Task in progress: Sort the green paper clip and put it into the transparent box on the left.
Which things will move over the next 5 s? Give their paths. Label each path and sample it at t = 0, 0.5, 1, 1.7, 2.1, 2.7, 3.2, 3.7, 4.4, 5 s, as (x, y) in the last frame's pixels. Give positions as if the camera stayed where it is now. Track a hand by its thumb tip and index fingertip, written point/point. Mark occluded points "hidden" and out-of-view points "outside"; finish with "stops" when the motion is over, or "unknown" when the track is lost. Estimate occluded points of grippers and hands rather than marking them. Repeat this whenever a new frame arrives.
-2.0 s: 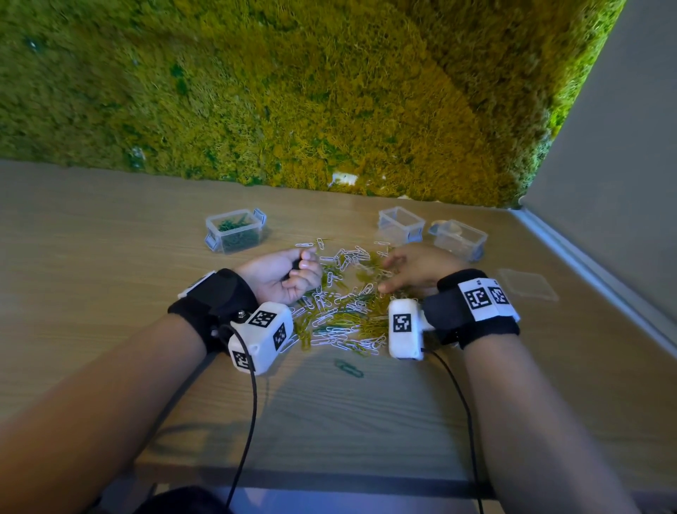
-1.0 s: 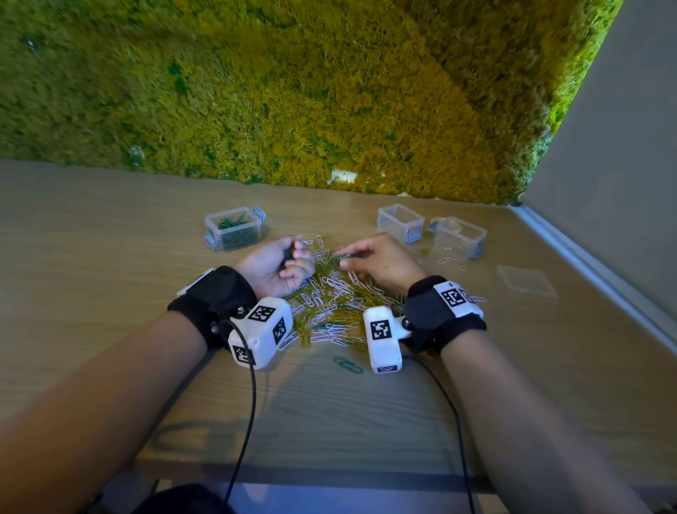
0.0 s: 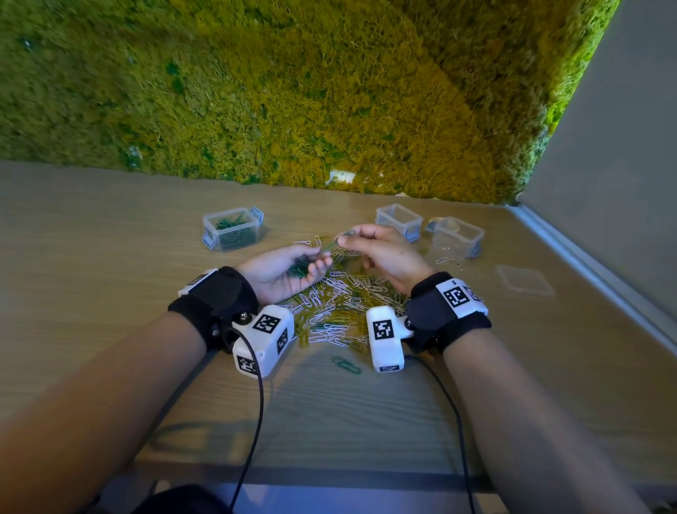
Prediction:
yellow paper clip: hidden hidden hidden hidden hidden hidden (343, 252) (326, 257) (327, 250) hidden
left hand: (321, 248)/(334, 254) (309, 246)/(305, 249) (323, 247)/(323, 249) (321, 251)/(323, 250) (323, 249)/(323, 253) (328, 255)/(326, 257) (326, 257)/(327, 259) (323, 253)/(325, 256) (316, 240)/(327, 249) (311, 248)/(320, 249)
right hand: (341, 239)/(337, 241) (341, 275)/(338, 268) (338, 253)/(338, 250) (348, 234)/(345, 241) (330, 257)/(326, 246) (325, 263)/(320, 250) (329, 261)/(327, 252) (331, 252)/(327, 248) (334, 257)/(338, 252) (347, 296)/(341, 288)

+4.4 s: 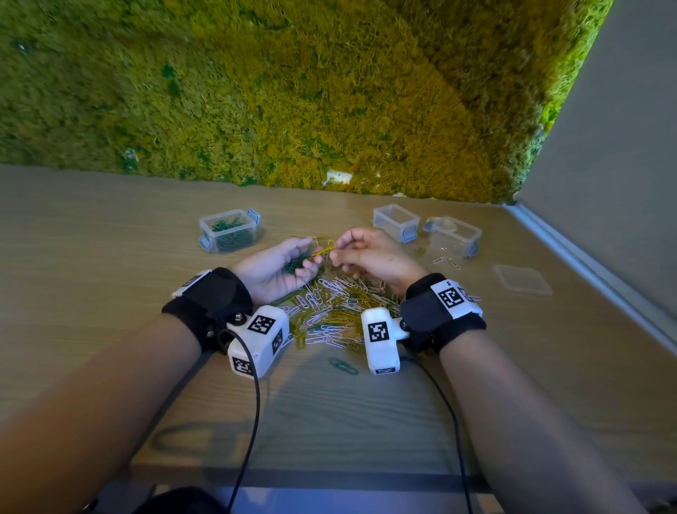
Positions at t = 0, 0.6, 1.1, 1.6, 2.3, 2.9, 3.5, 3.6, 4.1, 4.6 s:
bunch of green paper clips: (295, 264) (289, 266) (302, 274) (297, 267) (300, 268) (303, 275) (301, 272) (305, 275) (291, 264) (298, 270)
left hand: (312, 242)/(323, 250) (308, 249)/(316, 250) (322, 253)/(333, 259) (316, 248)/(318, 258) (325, 254)/(324, 258) (317, 246)/(335, 266) (316, 251)/(333, 256) (318, 250)/(338, 263) (312, 251)/(309, 255) (323, 248)/(325, 258)
right hand: (331, 258)/(335, 252) (344, 296)/(338, 289) (342, 267)/(334, 262) (360, 258)/(354, 253) (337, 262)/(330, 255) (333, 252)/(323, 234) (361, 279)/(361, 277) (343, 255)/(342, 249) (348, 262)/(338, 253) (333, 256)/(332, 259)

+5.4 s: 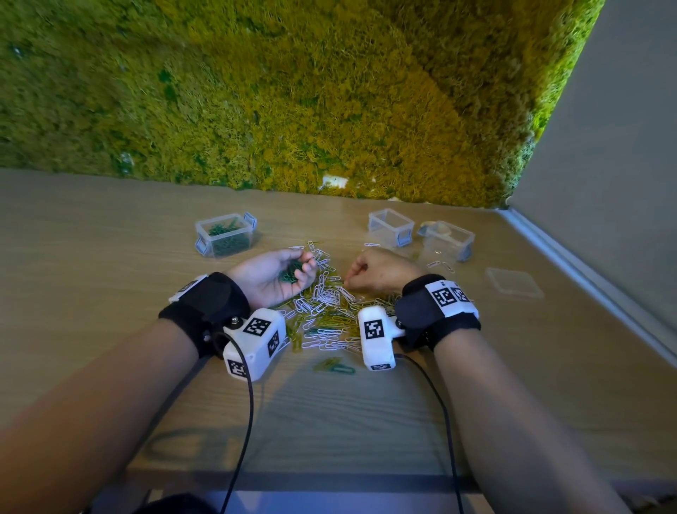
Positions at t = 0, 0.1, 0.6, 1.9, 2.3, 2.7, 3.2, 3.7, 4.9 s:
bunch of green paper clips: (291, 271) (292, 271) (291, 272) (304, 277) (312, 282) (314, 285) (321, 291) stops
left hand: (303, 252)/(311, 256) (305, 252)/(313, 256) (306, 252)/(315, 257) (317, 256)/(340, 264) (331, 269)/(334, 274) (334, 271)/(338, 276) (340, 275)/(353, 280) stops
right hand: (344, 285)/(348, 288) (345, 285)/(351, 288) (356, 229)/(348, 228) (343, 240)/(341, 232) (415, 319)/(412, 294) (419, 269)/(411, 275) (391, 316)/(390, 300) (398, 296)/(389, 287) (379, 317)/(380, 306)

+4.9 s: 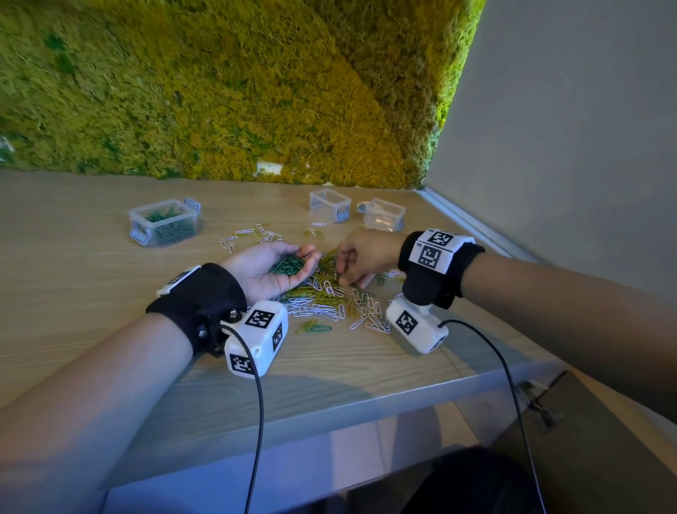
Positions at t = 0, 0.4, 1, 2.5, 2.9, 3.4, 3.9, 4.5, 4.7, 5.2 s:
bunch of green paper clips: (287, 265) (305, 273) (303, 272) (306, 278) (315, 279) (314, 277) (308, 276) (300, 271) (299, 271) (292, 263)
left hand: (299, 247)/(314, 247) (311, 250)/(334, 260) (310, 252)/(333, 254) (322, 260)/(340, 261) (323, 256)/(351, 265) (321, 256)/(345, 260) (328, 256)/(345, 257) (311, 251)/(335, 253) (311, 250)/(333, 253) (300, 244)/(318, 242)
right hand: (341, 283)/(340, 273) (339, 247)/(337, 244) (370, 291)/(382, 294) (405, 308)/(407, 306) (407, 263)/(396, 266) (421, 286)/(425, 290) (379, 281)/(398, 283) (390, 278)/(397, 280) (380, 285)/(388, 284) (380, 245)/(386, 250)

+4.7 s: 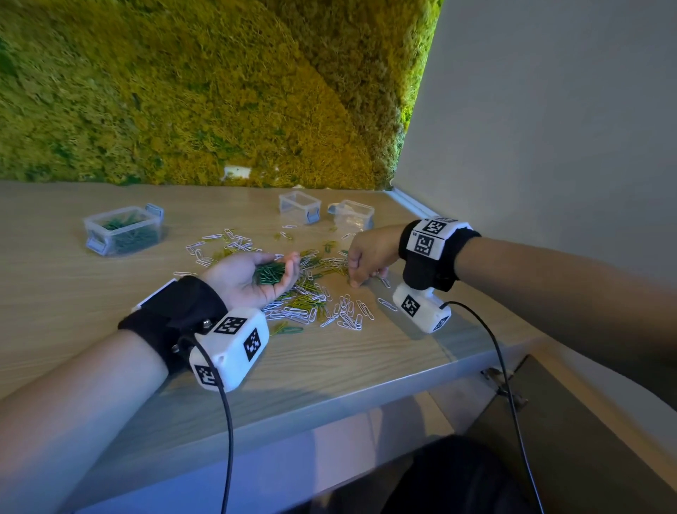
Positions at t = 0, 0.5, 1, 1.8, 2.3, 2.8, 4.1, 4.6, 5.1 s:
bunch of green paper clips: (269, 273) (261, 266) (257, 264) (228, 246) (175, 213) (165, 233) hidden hidden (148, 227)
left hand: (280, 253)/(302, 254) (269, 246)/(287, 244) (265, 245)/(283, 242) (227, 230)/(242, 227) (162, 186)/(182, 189) (140, 183)/(170, 183) (144, 235)/(131, 219) (197, 204)/(196, 188) (274, 290)/(277, 271)
right hand: (351, 284)/(360, 283) (351, 245)/(356, 250) (343, 243)/(347, 244) (285, 213)/(288, 211) (187, 217)/(170, 232) (168, 221)/(153, 224) (148, 223)/(136, 228) (290, 272)/(281, 255) (296, 284)/(288, 271)

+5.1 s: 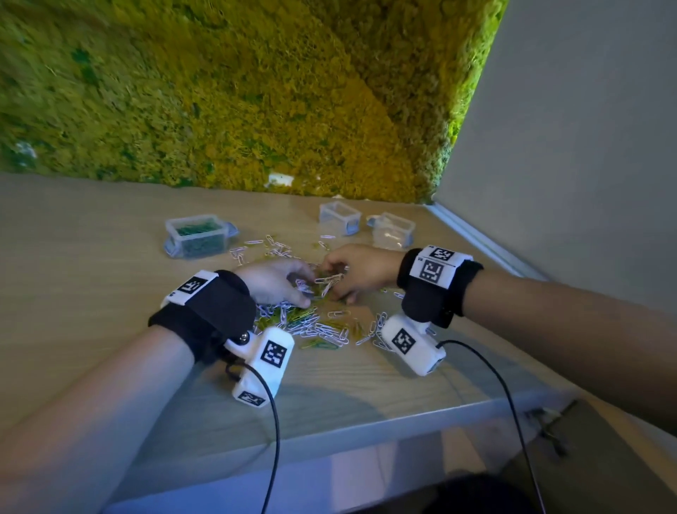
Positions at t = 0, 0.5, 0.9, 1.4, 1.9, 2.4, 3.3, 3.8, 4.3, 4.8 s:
small bunch of green paper clips: hidden hidden hidden (293, 268) (285, 267) (279, 267) (267, 266) (266, 267) (266, 266) (295, 280)
left hand: (311, 302)/(315, 282) (297, 255)/(302, 255) (293, 246)/(293, 238) (301, 255)/(317, 261) (292, 266)/(299, 249) (285, 256)/(301, 253) (282, 255)/(293, 244) (281, 254)/(291, 245) (281, 252)/(291, 244) (307, 255)/(333, 265)
right hand: (332, 297)/(325, 282) (379, 257)/(373, 261) (333, 292)/(330, 286) (356, 283)/(349, 280) (376, 252)/(365, 253) (367, 293)/(372, 294) (310, 287)/(328, 284) (287, 291)/(304, 281) (312, 282)/(324, 279) (311, 251)/(318, 252)

